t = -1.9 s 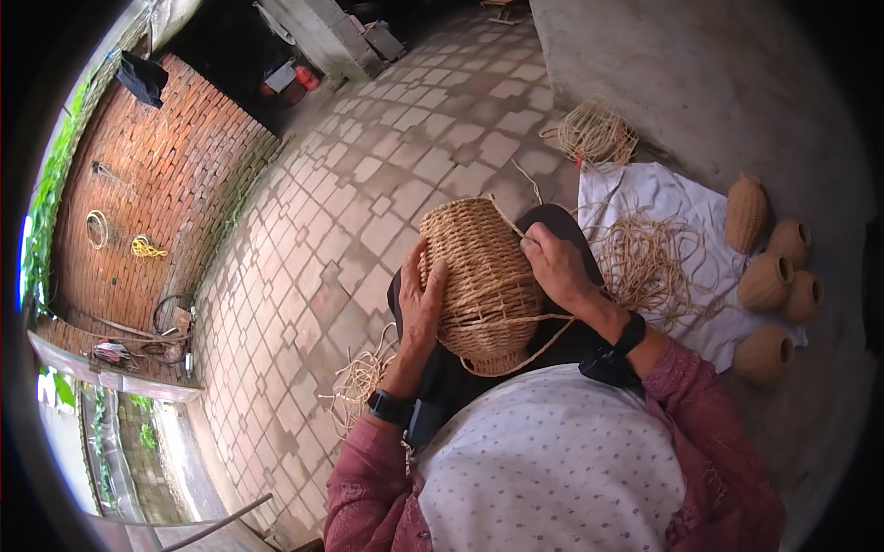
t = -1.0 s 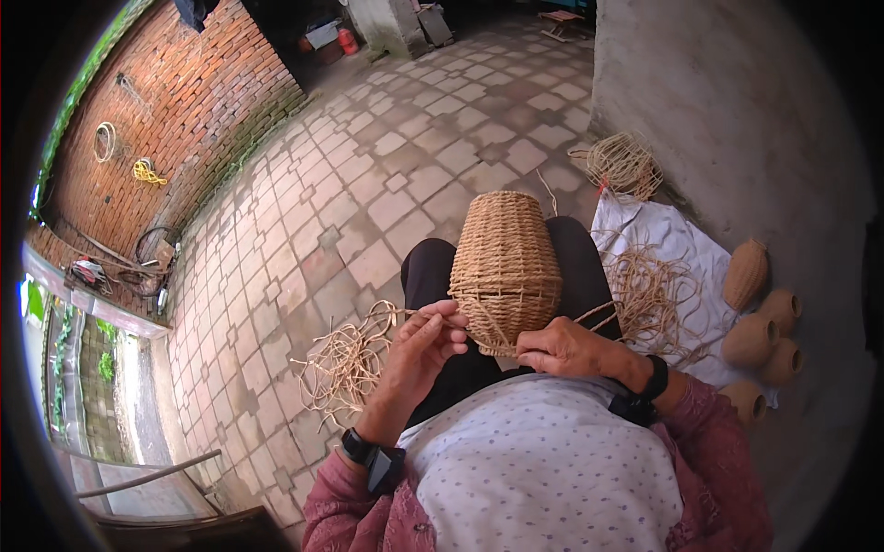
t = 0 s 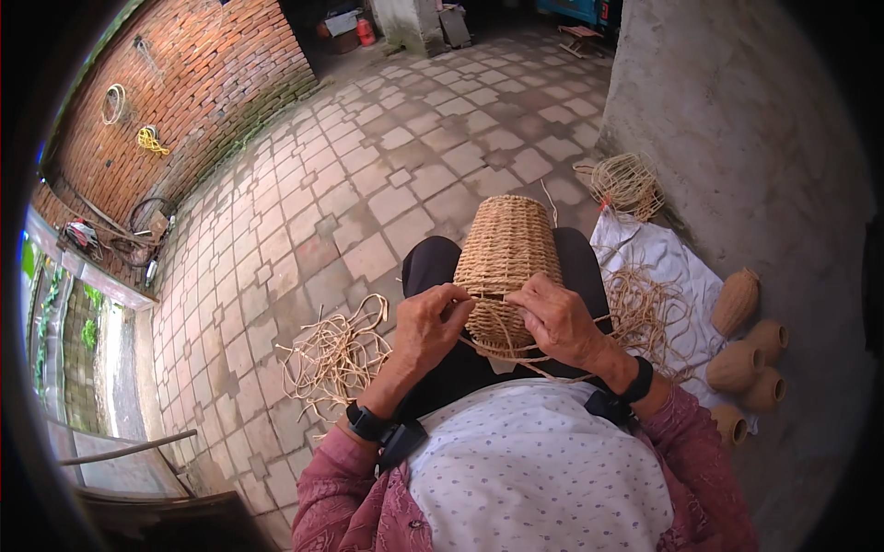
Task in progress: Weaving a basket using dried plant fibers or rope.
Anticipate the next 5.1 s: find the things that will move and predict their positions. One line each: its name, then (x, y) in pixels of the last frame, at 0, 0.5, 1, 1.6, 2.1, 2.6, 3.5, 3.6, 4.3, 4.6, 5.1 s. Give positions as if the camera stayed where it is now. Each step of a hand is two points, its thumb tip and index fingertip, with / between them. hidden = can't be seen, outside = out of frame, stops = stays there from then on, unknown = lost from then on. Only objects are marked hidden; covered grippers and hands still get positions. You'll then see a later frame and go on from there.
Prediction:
twisted fiber weaving cord: (490, 299) (501, 302) (501, 312) (533, 300) (530, 301) (543, 304) (556, 303) (555, 304) (545, 300) (540, 303) (535, 300)
left hand: (468, 303)/(463, 298) (492, 303)/(488, 296) (497, 315)/(503, 307) (519, 301)/(522, 293) (515, 303)/(518, 297) (523, 319)/(551, 290) (461, 282)/(476, 270) (463, 282)/(477, 269) (466, 283)/(479, 268) (461, 289)/(471, 273) (448, 311)/(445, 302)
right hand: (530, 315)/(512, 297) (524, 314)/(514, 297) (518, 309)/(521, 307) (543, 304)/(546, 298) (540, 309)/(545, 300) (546, 313)/(546, 304) (695, 320)/(697, 320) (698, 318)/(699, 318) (704, 318)/(705, 323) (635, 290)/(635, 283) (567, 306)/(570, 310)

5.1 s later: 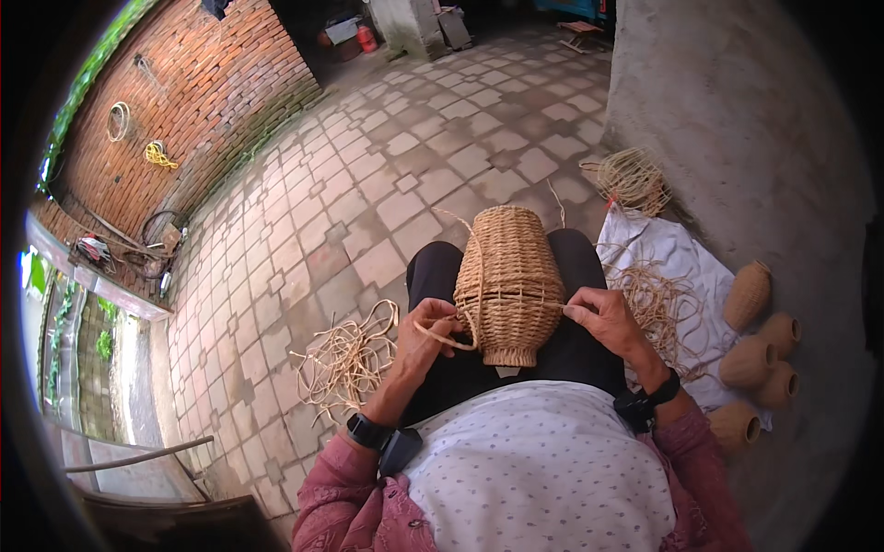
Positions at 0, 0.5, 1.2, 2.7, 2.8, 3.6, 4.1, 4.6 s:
unfinished woven vase-shaped basket: (508, 284) (508, 284) (507, 286) (514, 287) (515, 287) (538, 277) (514, 276) (509, 277)
twisted fiber weaving cord: (536, 304) (555, 301) (560, 299) (511, 288) (504, 290) (431, 300) (569, 317) (569, 317)
left hand: (449, 317)/(447, 308) (403, 289)/(394, 276) (490, 252)/(485, 228) (475, 300)/(467, 276) (480, 305)/(474, 276) (360, 265)/(357, 248) (488, 274)/(470, 248) (486, 242)/(470, 220)
right hand: (569, 308)/(572, 312) (653, 296)/(661, 283) (578, 270)/(579, 272) (487, 210)/(496, 204) (484, 217)/(490, 210) (559, 212)/(554, 201) (577, 229)/(572, 215) (550, 220)/(551, 219)

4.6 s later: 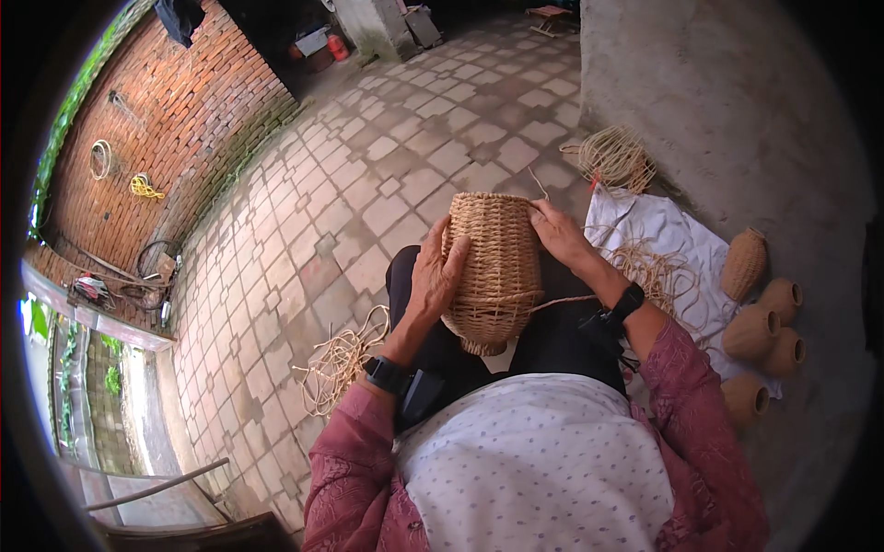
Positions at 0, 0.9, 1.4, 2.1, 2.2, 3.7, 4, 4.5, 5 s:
twisted fiber weaving cord: (550, 302) (516, 268) (508, 276) (510, 273) (505, 275) (498, 272) (501, 272) (526, 294) (496, 274)
left hand: (462, 240)/(446, 220) (447, 274)/(446, 263) (455, 281)/(443, 264) (466, 275)/(452, 260) (462, 272)/(451, 259) (482, 287)/(489, 272) (480, 289)/(487, 264) (493, 296)/(497, 251) (466, 278)/(456, 254)
right hand: (526, 210)/(529, 209) (544, 278)/(549, 265) (536, 286)/(540, 286) (535, 270)/(541, 275) (532, 274)/(538, 279) (503, 277)/(509, 272) (512, 276)/(517, 272) (542, 273)/(550, 272) (521, 278)/(523, 272)

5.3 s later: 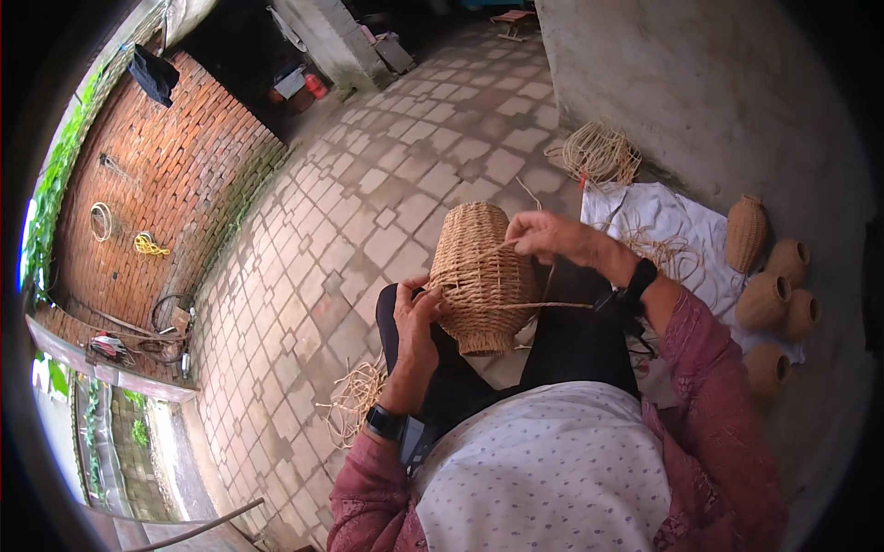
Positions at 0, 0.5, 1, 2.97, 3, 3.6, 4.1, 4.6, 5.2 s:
unfinished woven vase-shaped basket: (482, 276) (480, 297) (482, 294) (474, 300) (474, 300) (478, 297) stops
twisted fiber weaving cord: (481, 258) (523, 317) (485, 343) (452, 382) (452, 382) (454, 316) (491, 296) (478, 308) (486, 309)
left hand: (436, 293)/(427, 279) (455, 315)/(449, 311) (451, 314)/(450, 309) (436, 333)/(431, 314) (437, 336)/(433, 317) (429, 293)/(432, 288) (478, 303)/(476, 299) (463, 316)/(457, 312) (467, 320)/(464, 316)
right hand: (519, 244)/(514, 240) (565, 215)/(571, 214) (510, 344)/(509, 338) (488, 307)/(482, 297) (491, 303)/(487, 292) (491, 293)/(494, 282) (505, 297)/(511, 290) (500, 313)/(503, 310) (515, 311)/(509, 307)

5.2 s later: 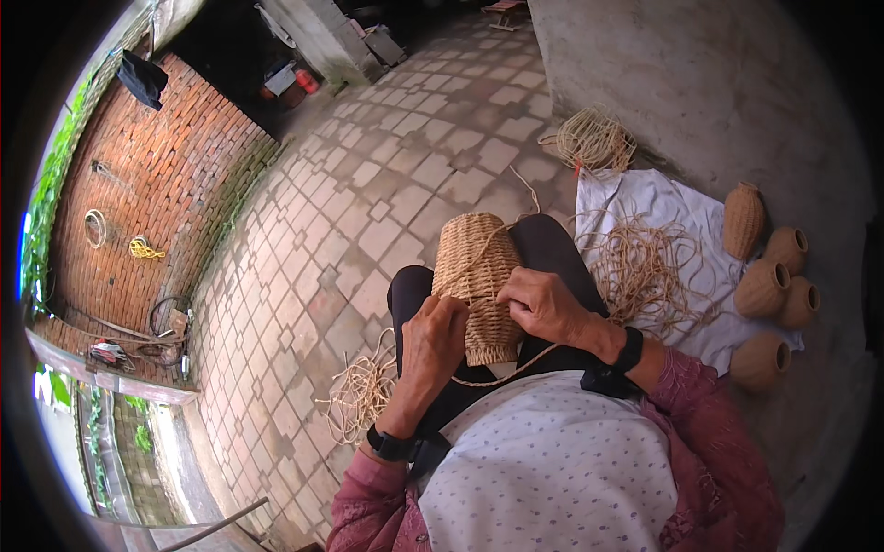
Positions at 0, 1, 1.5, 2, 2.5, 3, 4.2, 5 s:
twisted fiber weaving cord: (482, 301) (495, 293) (488, 293) (484, 299) (506, 291) (527, 286) (499, 293) (515, 295)
left hand: (464, 312)/(460, 308) (489, 312)/(496, 283) (445, 312)/(434, 284) (440, 336)/(434, 306) (318, 346)/(307, 330) (445, 321)/(441, 310) (465, 317)/(464, 305) (501, 314)/(507, 302)
right hand: (512, 302)/(505, 298) (508, 299)/(506, 296) (530, 277)/(534, 275) (512, 305)/(517, 296) (561, 263)/(555, 252) (673, 240)/(678, 239) (541, 297)/(544, 282) (522, 291)/(528, 290)

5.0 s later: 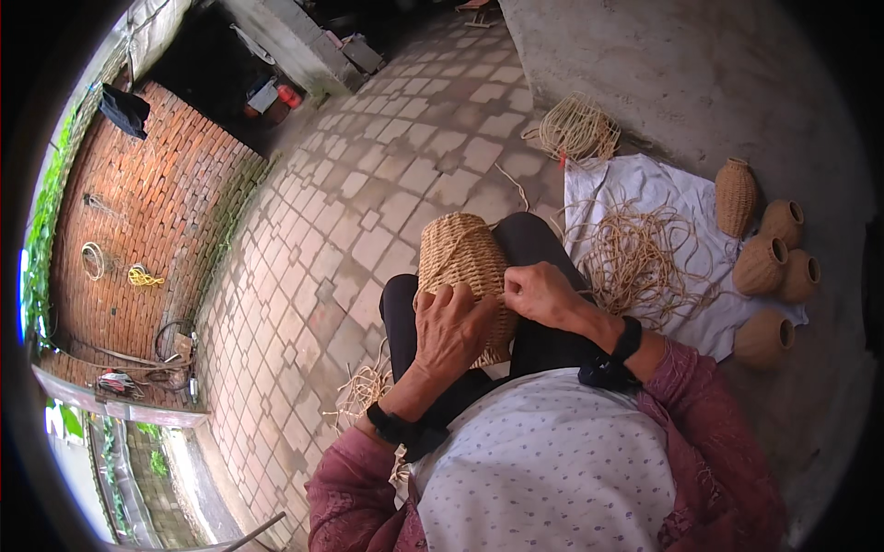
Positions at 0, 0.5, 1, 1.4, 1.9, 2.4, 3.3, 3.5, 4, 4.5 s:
twisted fiber weaving cord: (500, 297) (472, 293) (455, 300) (463, 295) (474, 298) (467, 310) (463, 344) (398, 332) (428, 319) (489, 279)
left hand: (487, 318)/(492, 305) (457, 314)/(454, 306) (443, 313)/(444, 297) (453, 312)/(451, 292) (461, 312)/(457, 283) (459, 325)/(452, 291) (430, 349)/(423, 351) (274, 354)/(268, 350) (318, 342)/(319, 347) (472, 292)/(474, 290)
right hand: (508, 293)/(514, 291) (488, 289)/(494, 287) (465, 300)/(469, 293) (471, 297)/(473, 288) (490, 295)/(484, 293) (477, 301)/(476, 297) (481, 298)/(485, 289) (486, 285)/(490, 281) (493, 284)/(496, 276) (506, 282)/(510, 276)

